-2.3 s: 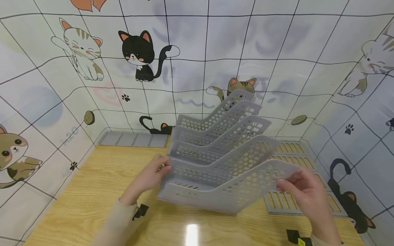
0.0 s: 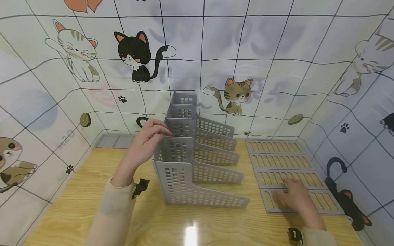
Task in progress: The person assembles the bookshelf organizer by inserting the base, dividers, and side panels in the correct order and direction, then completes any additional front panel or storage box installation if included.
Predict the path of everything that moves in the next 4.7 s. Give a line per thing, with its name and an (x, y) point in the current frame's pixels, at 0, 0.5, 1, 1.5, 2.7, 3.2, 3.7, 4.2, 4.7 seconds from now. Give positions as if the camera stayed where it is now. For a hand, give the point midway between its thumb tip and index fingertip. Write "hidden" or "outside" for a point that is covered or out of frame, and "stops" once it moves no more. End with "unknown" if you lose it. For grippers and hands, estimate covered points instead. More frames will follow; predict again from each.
gray file organizer with dividers: (192, 156) (184, 158) (182, 158) (182, 157) (172, 156) stops
wide slotted gray panel: (286, 171) (273, 177) (272, 181) (272, 179) (291, 157) (267, 173) (267, 177) (268, 179) (259, 170)
left hand: (168, 134) (159, 135) (158, 135) (158, 136) (146, 136) stops
right hand: (279, 186) (270, 196) (272, 176) (270, 171) (305, 146) (289, 176) (280, 176) (281, 181) (272, 186)

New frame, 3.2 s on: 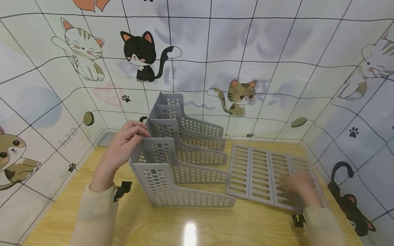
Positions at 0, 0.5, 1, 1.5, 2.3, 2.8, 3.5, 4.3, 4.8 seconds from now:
gray file organizer with dividers: (175, 157) (175, 157) (175, 157) (176, 158) (179, 155) (175, 156) (176, 156) (177, 156) (183, 153)
wide slotted gray panel: (271, 176) (270, 180) (271, 181) (262, 172) (258, 170) (258, 168) (258, 168) (258, 168) (262, 164)
left hand: (148, 136) (150, 135) (149, 135) (149, 135) (198, 181) (220, 199) (215, 197) (219, 198) (173, 165)
right hand: (293, 179) (283, 179) (284, 184) (274, 189) (270, 190) (271, 188) (270, 190) (270, 188) (238, 183)

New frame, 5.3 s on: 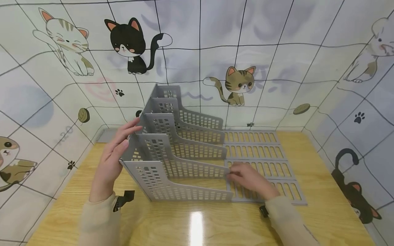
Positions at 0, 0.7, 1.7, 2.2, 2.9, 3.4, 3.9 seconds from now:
left hand: (136, 135) (143, 138) (145, 127) (145, 129) stops
right hand: (234, 179) (235, 176) (230, 151) (226, 140) (230, 138) (226, 128) (226, 129)

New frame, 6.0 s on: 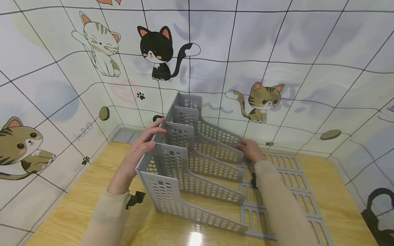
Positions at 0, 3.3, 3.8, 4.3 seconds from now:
gray file organizer with dividers: (186, 163) (212, 169) (229, 173) (232, 174)
wide slotted gray panel: (284, 186) (255, 188) (249, 190) (246, 191)
right hand: (241, 147) (284, 189) (280, 186) (283, 188)

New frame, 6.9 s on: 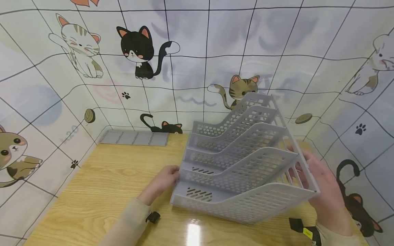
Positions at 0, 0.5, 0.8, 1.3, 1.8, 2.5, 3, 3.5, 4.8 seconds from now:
wide slotted gray panel: hidden (274, 147) (275, 146) (280, 142) (281, 142) (279, 141) stops
narrow solid gray panel: (134, 138) (134, 138) (134, 138) (134, 138) (134, 138) (139, 140) (149, 151) (150, 155) (156, 158)
left hand: (185, 172) (184, 176) (185, 179) (189, 180) (173, 148) (173, 153) (171, 178) (161, 168) (156, 154)

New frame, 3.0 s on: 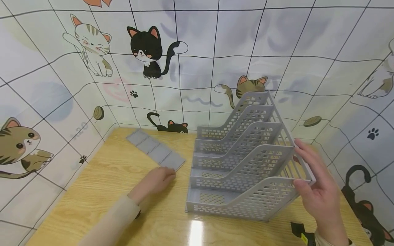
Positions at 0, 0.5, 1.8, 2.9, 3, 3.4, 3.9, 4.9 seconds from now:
narrow solid gray panel: (155, 150) (155, 153) (161, 157) (180, 154) (180, 154) (180, 155) (181, 154) (183, 149)
left hand: (176, 177) (166, 167) (161, 152) (180, 147) (180, 147) (181, 147) (184, 145) (186, 140)

